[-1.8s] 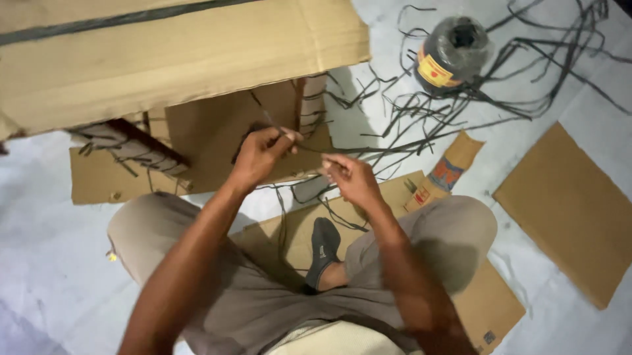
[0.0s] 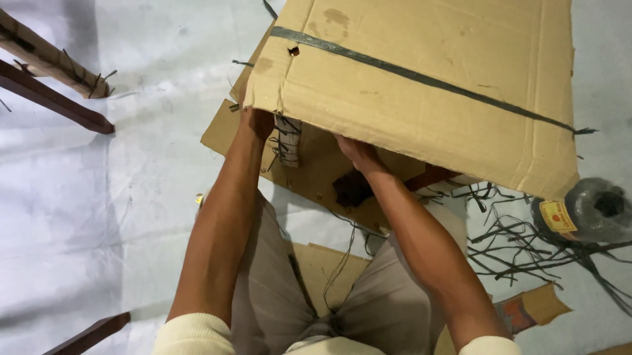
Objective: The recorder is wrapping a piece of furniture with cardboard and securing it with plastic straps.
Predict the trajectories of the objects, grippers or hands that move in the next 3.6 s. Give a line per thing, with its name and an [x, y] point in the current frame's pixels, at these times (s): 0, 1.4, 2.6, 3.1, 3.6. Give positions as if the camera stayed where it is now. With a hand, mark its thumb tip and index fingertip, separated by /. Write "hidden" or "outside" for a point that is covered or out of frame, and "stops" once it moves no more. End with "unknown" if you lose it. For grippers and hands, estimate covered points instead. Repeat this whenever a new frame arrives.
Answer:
dark plastic strap: [242, 63] [387, 163] [399, 165] [330, 162] [347, 151]
left hand: [257, 81]/[266, 76] [390, 167]/[384, 186] [408, 170]/[408, 178] [391, 136]/[388, 140] [427, 151]/[424, 141]
right hand: [333, 126]/[339, 111] [423, 191]/[421, 190] [433, 189]/[431, 185] [509, 179]/[513, 178] [494, 157]/[500, 145]

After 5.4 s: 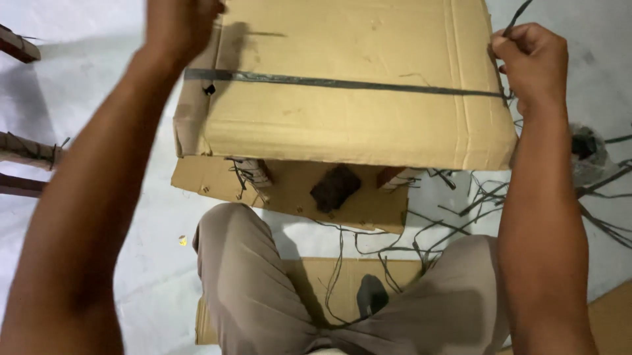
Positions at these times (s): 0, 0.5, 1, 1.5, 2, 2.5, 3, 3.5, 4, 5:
dark plastic strap: [515, 18] [296, 16] [337, 16] [340, 10] [332, 17] [332, 9] [331, 18] [331, 25] [332, 24] [327, 25]
left hand: outside [412, 7]/[407, 4] [485, 4]/[477, 7] [491, 8]/[482, 16] [484, 24]/[486, 18] [486, 21]/[482, 12] [487, 36]/[500, 20] [491, 27]/[491, 17] [495, 11]/[486, 9] [496, 6]/[484, 10]
right hand: [498, 43]/[499, 42] [484, 30]/[486, 31] [512, 16]/[511, 24] [503, 21]/[506, 23] [497, 14]/[503, 10] [488, 22]/[490, 21] [497, 21]/[492, 32] [498, 32]/[494, 38] [491, 39]/[484, 46] [491, 44]/[486, 59]

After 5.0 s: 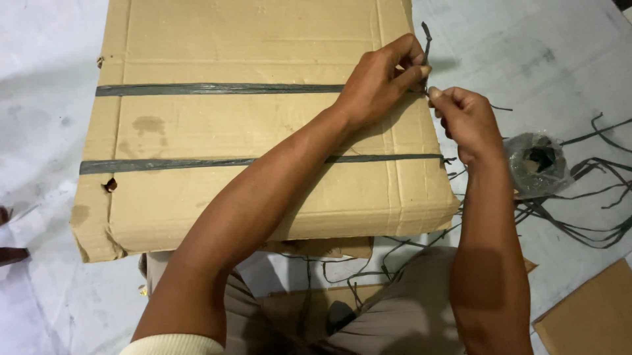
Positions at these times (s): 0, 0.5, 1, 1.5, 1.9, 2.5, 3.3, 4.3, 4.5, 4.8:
left hand: [427, 68]/[417, 71] [430, 78]/[422, 77] [433, 60]/[426, 64] [416, 81]/[435, 72] [419, 85]/[421, 82] [420, 81]/[422, 82] [419, 83]/[419, 82] [418, 84]/[419, 84] [417, 83]/[418, 86] [414, 84]/[415, 78]
right hand: [434, 91]/[433, 105] [437, 89]/[431, 90] [429, 92]/[424, 94] [429, 89]/[426, 94] [434, 89]/[433, 96] [435, 88]/[441, 86] [428, 91]/[431, 87] stops

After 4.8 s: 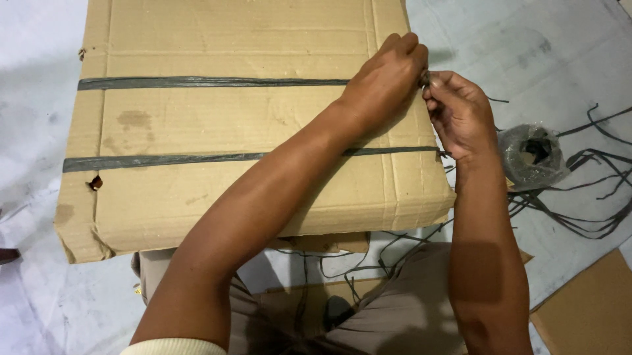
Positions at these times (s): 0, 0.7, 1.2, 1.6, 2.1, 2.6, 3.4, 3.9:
dark plastic strap: [252, 82] [252, 82] [252, 82] [251, 84] [253, 85] [254, 84] [253, 81] [243, 61]
left hand: [417, 75]/[418, 68] [426, 66]/[415, 69] [423, 72]/[416, 72] [420, 66]/[418, 66] [423, 67]/[418, 65] [423, 79]/[417, 78] [432, 74]/[427, 74] [438, 90]/[446, 75]
right hand: [437, 80]/[430, 80] [437, 81]/[431, 81] [438, 81]/[431, 80] [436, 89]/[433, 78] [432, 93]/[426, 84] [436, 93]/[431, 82] [439, 98]/[433, 93] [446, 117]/[440, 113]

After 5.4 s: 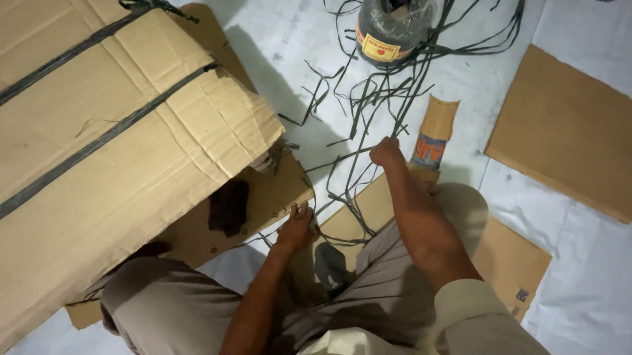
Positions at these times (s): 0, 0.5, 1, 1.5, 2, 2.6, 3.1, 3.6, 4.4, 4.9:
dark plastic strap: [397, 128] [396, 131] [392, 119] [350, 121] [306, 152] [298, 202] [289, 221] [274, 234] [191, 254] [136, 244]
left hand: [317, 233]/[311, 210] [314, 237]/[309, 209] [313, 236]/[309, 210] [310, 234]/[308, 218] [304, 216]/[304, 202] [279, 195]/[285, 199] [212, 207]/[227, 208] [184, 223]/[189, 207] [131, 250]/[150, 231] [105, 276]/[105, 265]
right hand: [377, 153]/[381, 152] [381, 151]/[386, 142] [378, 133]/[380, 127] [361, 109]/[368, 111] [325, 158]/[322, 151] [299, 207]/[300, 200] [316, 198]/[327, 199] [322, 193]/[330, 188] [235, 239]/[242, 238] [210, 214]/[214, 220]

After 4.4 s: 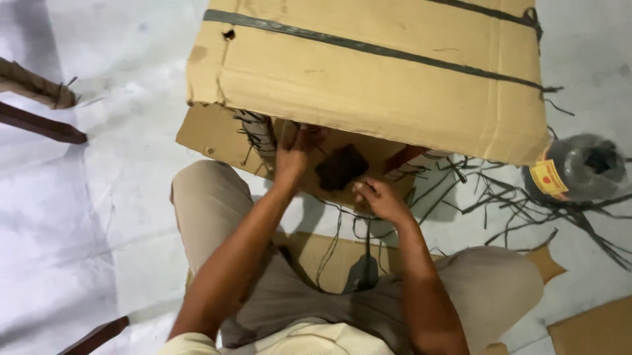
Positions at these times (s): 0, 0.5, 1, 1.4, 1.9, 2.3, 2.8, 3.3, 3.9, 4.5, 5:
dark plastic strap: [331, 166] [312, 128] [254, 83] [210, 48] [357, 128] [364, 140] [371, 150] [370, 152] [350, 146] [332, 147] [332, 143]
left hand: [305, 128]/[318, 128] [283, 129]/[282, 123] [241, 84]/[243, 79] [235, 61]/[243, 53] [231, 109]/[242, 118] [356, 148]/[351, 157] [361, 140]/[364, 155] [362, 139]/[364, 148] [374, 155]/[375, 164] [376, 157]/[377, 160] [380, 160]/[383, 166]
right hand: [356, 183]/[352, 188] [355, 153]/[348, 159] [319, 110]/[324, 107] [314, 108]/[318, 101] [375, 137]/[372, 134] [410, 148]/[410, 145] [387, 156]/[386, 154] [393, 151]/[392, 154] [395, 162]/[395, 161] [417, 168]/[412, 170] [413, 171]/[406, 176]

